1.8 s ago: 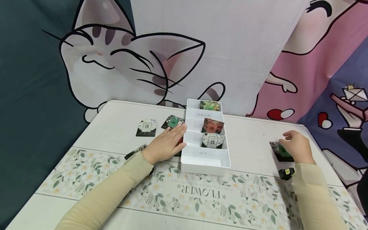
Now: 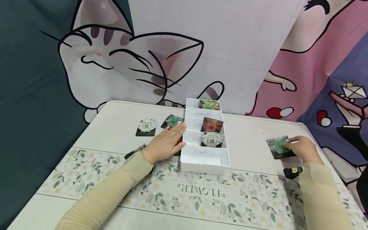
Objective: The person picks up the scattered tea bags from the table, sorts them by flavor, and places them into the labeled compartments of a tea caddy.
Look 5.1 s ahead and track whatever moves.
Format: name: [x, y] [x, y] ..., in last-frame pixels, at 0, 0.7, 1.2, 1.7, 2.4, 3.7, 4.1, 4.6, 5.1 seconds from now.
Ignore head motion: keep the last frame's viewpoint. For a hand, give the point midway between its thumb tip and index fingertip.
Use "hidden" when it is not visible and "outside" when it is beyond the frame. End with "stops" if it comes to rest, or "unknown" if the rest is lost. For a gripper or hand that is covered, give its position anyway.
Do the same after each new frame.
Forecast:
green tea bag: [280, 147] [271, 140] [261, 136] [252, 132] [244, 126] [219, 136] [211, 141] [204, 147] [205, 156]
right hand: [290, 144] [281, 136] [271, 135] [263, 133] [256, 128] [231, 135] [224, 140] [217, 146] [216, 148]

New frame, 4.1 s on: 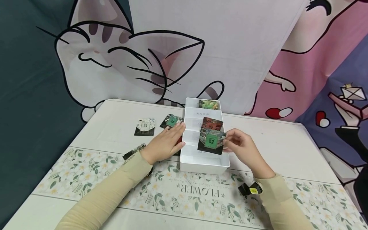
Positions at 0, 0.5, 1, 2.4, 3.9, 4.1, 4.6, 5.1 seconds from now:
green tea bag: [212, 141] [205, 147] [205, 156] stops
right hand: [224, 141] [218, 146] [217, 148] [222, 143] stops

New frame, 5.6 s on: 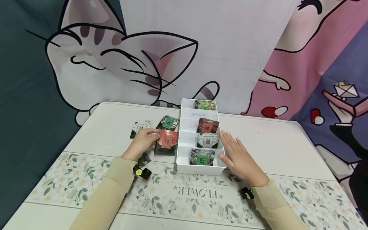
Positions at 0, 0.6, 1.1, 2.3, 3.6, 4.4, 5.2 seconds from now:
red tea bag: [167, 141] [164, 133] [171, 120] [202, 115] [205, 126] stops
left hand: [159, 133] [154, 125] [163, 111] [194, 108] [198, 118] [184, 112] [159, 128]

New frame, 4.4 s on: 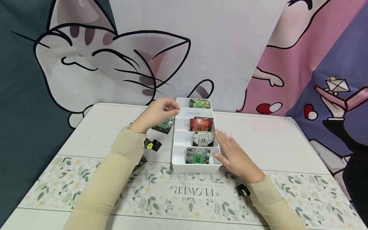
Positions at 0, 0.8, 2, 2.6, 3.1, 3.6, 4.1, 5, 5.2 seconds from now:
green tea bag: [130, 158] [130, 158] [132, 161] [133, 163] [136, 157] [144, 148] [151, 141] [165, 128] [173, 131]
left hand: [178, 111] [154, 128] [136, 152] [137, 152] [140, 145] [142, 136] [144, 130] [157, 118] [165, 120]

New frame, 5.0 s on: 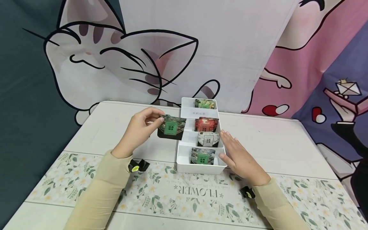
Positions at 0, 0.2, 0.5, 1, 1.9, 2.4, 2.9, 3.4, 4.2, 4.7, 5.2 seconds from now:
green tea bag: [171, 128] [179, 131] [188, 135] [199, 143] [204, 156] stops
left hand: [163, 117] [171, 119] [181, 124] [191, 133] [199, 148] [193, 141] [166, 120] [140, 115] [136, 123] [137, 123] [133, 120]

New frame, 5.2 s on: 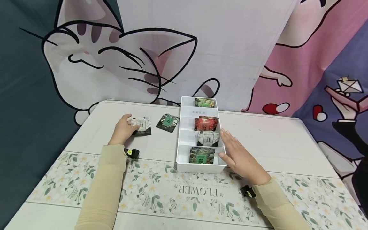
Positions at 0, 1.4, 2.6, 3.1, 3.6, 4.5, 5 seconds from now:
white tea bag: [140, 126] [153, 118] [179, 122] [191, 129] [203, 129] [209, 135] [208, 138]
left hand: [132, 120] [143, 115] [168, 120] [181, 125] [193, 125] [199, 134] [198, 137]

